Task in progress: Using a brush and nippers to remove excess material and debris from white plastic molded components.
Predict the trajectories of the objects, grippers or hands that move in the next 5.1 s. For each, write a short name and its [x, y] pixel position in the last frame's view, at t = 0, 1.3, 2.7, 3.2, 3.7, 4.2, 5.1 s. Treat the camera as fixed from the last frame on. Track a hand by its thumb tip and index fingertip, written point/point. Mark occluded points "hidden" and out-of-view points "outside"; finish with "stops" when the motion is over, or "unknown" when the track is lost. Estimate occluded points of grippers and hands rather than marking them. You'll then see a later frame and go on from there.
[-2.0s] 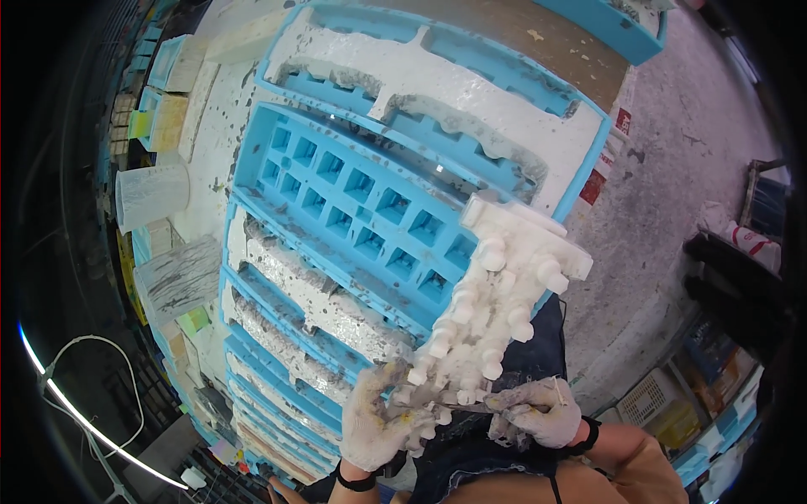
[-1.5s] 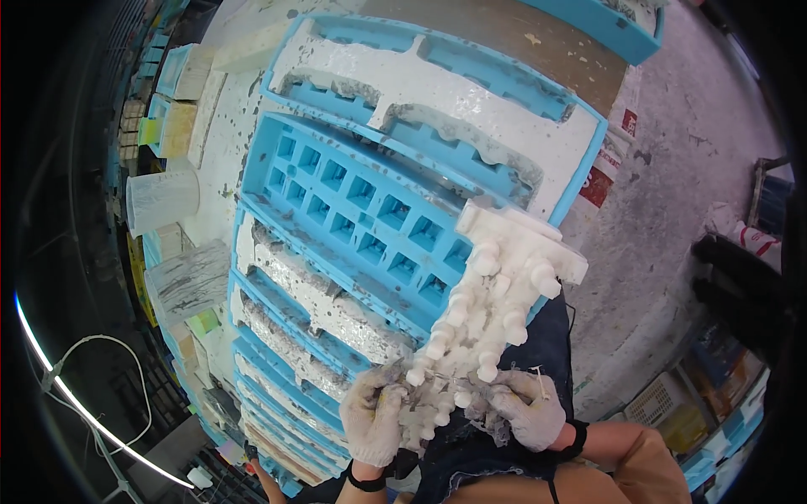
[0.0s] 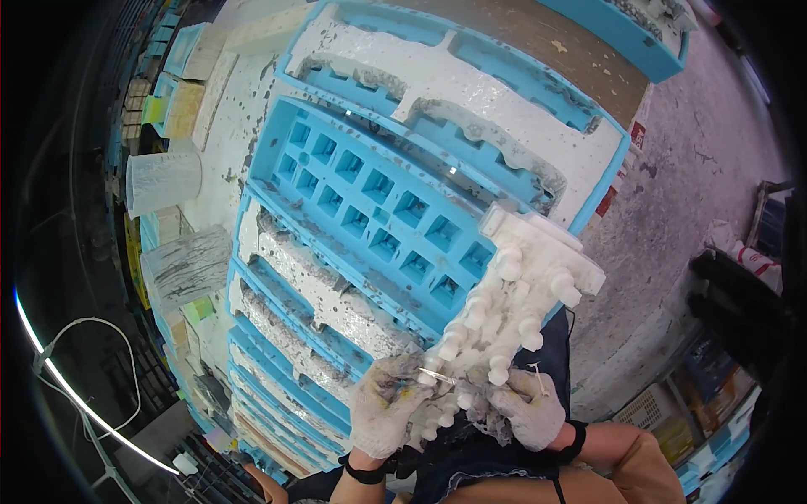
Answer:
right hand: [491, 393]/[475, 380] [489, 397]/[482, 389] [491, 395]/[482, 385] [487, 398]/[482, 394] [487, 400]/[482, 394] [488, 406]/[486, 397] [491, 406]/[476, 397]

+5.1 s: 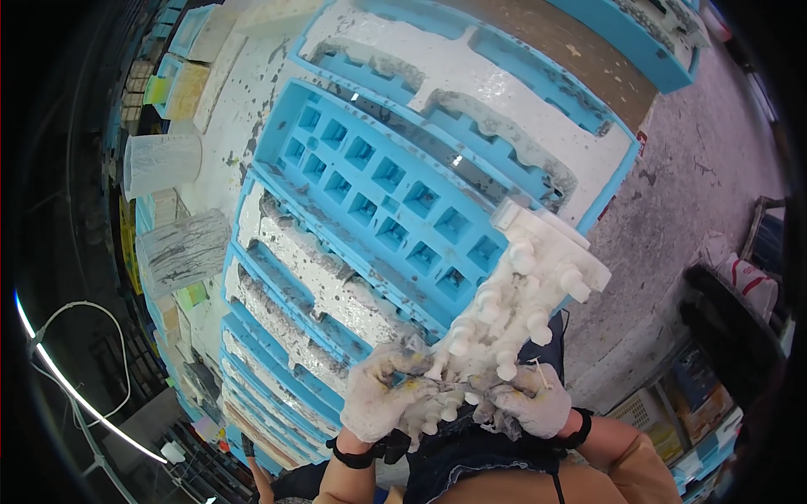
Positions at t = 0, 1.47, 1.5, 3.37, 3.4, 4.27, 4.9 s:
white molded piece with pegs: [501, 318] [493, 317] [493, 317] [476, 332] [478, 331] [488, 300] [477, 314]
slim metal trimming tool: [472, 386] [475, 380] [475, 380] [508, 399] [516, 396] [603, 385] [655, 350]
crumpled grey wad of scraps: [499, 416] [496, 417] [496, 417] [537, 428] [544, 427] [622, 423] [665, 386]
left hand: [430, 388]/[423, 365] [414, 384]/[408, 366] [415, 384]/[409, 365] [356, 392]/[357, 368] [359, 394]/[365, 373] [453, 382]/[451, 379] [456, 409]/[448, 402]
right hand: [493, 400]/[477, 391] [495, 398]/[485, 391] [494, 398]/[484, 391] [544, 409]/[520, 394] [553, 405]/[530, 390] [634, 405]/[613, 378] [680, 367]/[661, 346]

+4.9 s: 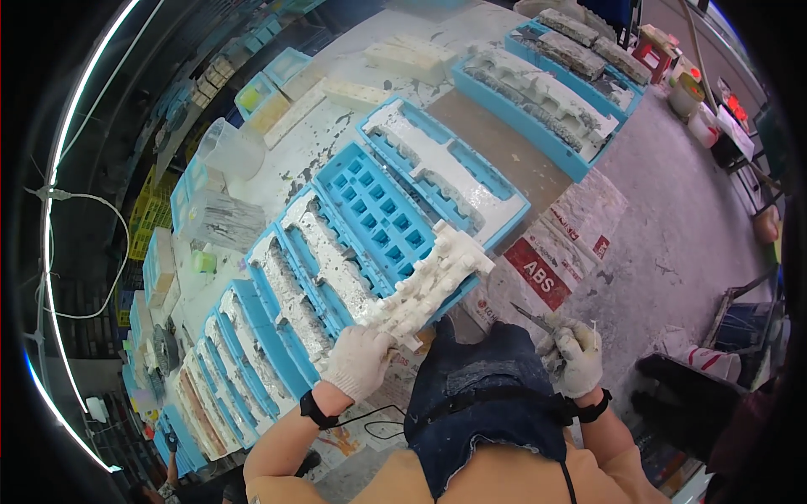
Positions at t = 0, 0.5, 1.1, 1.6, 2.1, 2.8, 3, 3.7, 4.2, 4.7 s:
white molded piece with pegs: [419, 297] [404, 313] [404, 313] [404, 313] [404, 313] [400, 321] [401, 322] [403, 320] [356, 305] [363, 295]
slim metal trimming tool: [536, 320] [511, 321] [535, 307] [534, 276] [581, 255] [443, 226] [442, 239] [438, 255] [470, 285] [408, 358]
crumpled grey wad of scraps: [552, 353] [529, 348] [531, 335] [530, 294] [567, 285] hidden hidden hidden hidden hidden
left hand: [391, 355]/[386, 347] [438, 382]/[445, 357] [514, 331]/[501, 300] [532, 309]/[546, 312] [450, 351]/[449, 339] [351, 354]/[384, 333] [363, 344]/[395, 328] [379, 341]/[396, 336] [318, 316]/[329, 305] [338, 251]/[339, 276]
right hand: [559, 332]/[544, 322] [536, 326]/[520, 316] [545, 335]/[538, 312] [539, 298]/[537, 274] [577, 267]/[575, 244] [444, 234]/[427, 222] [438, 241]/[417, 228] [440, 267]/[429, 258] [460, 299]/[449, 279] [401, 364]/[398, 345]

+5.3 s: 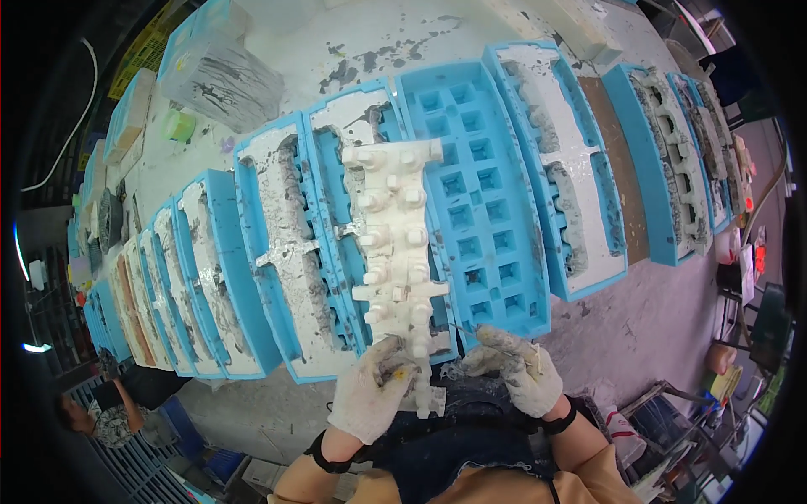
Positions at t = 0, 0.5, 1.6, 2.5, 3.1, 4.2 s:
slim metal trimming tool: [485, 339] [468, 350] [459, 352] stops
left hand: [402, 371]/[392, 342] [420, 369]/[406, 356] [413, 378]/[403, 361] [417, 377]/[406, 363] stops
right hand: [501, 365]/[476, 337] [482, 348]/[472, 336] [465, 347]/[456, 346] stops

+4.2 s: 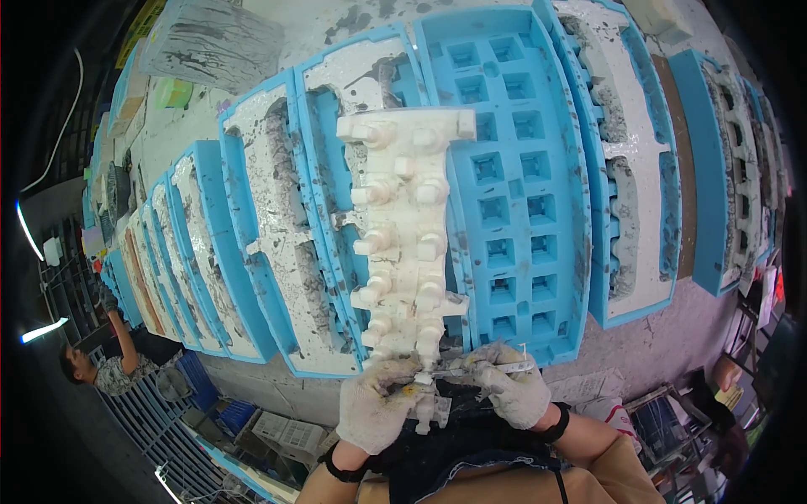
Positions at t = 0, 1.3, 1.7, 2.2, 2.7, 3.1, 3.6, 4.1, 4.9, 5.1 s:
slim metal trimming tool: [469, 370] [468, 375] [468, 376] [471, 378] [471, 380] [468, 382] [492, 414] [506, 408] [506, 383] [479, 374]
left hand: [420, 388]/[416, 370] [423, 389]/[416, 371] [423, 388]/[417, 370] [423, 389]/[416, 373] [422, 388]/[416, 373] [422, 389]/[416, 371] [416, 412]/[405, 379] [420, 412]/[403, 393] [340, 416]/[327, 392] [364, 408]/[354, 393]
right hand: [480, 367]/[468, 361] [476, 374]/[465, 368] [480, 371]/[466, 367] [479, 375]/[466, 368] [472, 386]/[469, 372] [471, 390]/[467, 373] [484, 422]/[476, 412] [495, 416]/[488, 402] [490, 389]/[480, 374] [483, 378]/[476, 362]

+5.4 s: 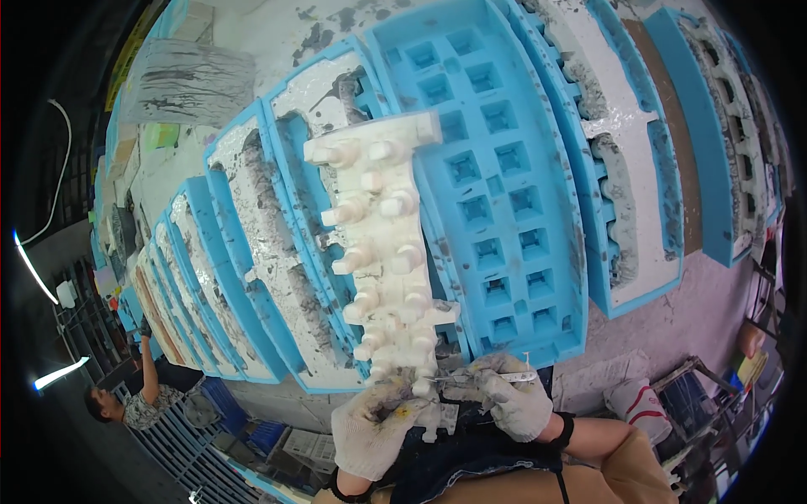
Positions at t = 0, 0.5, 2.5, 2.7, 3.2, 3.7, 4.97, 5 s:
left hand: [420, 402]/[405, 384] [419, 396]/[407, 386] [420, 401]/[410, 382] [419, 401]/[410, 382] [421, 397]/[410, 390] [432, 405]/[419, 395] stops
right hand: [482, 378]/[473, 364] [481, 379]/[469, 373] [497, 372]/[461, 373] [477, 385]/[465, 379] [480, 372]/[473, 367] stops

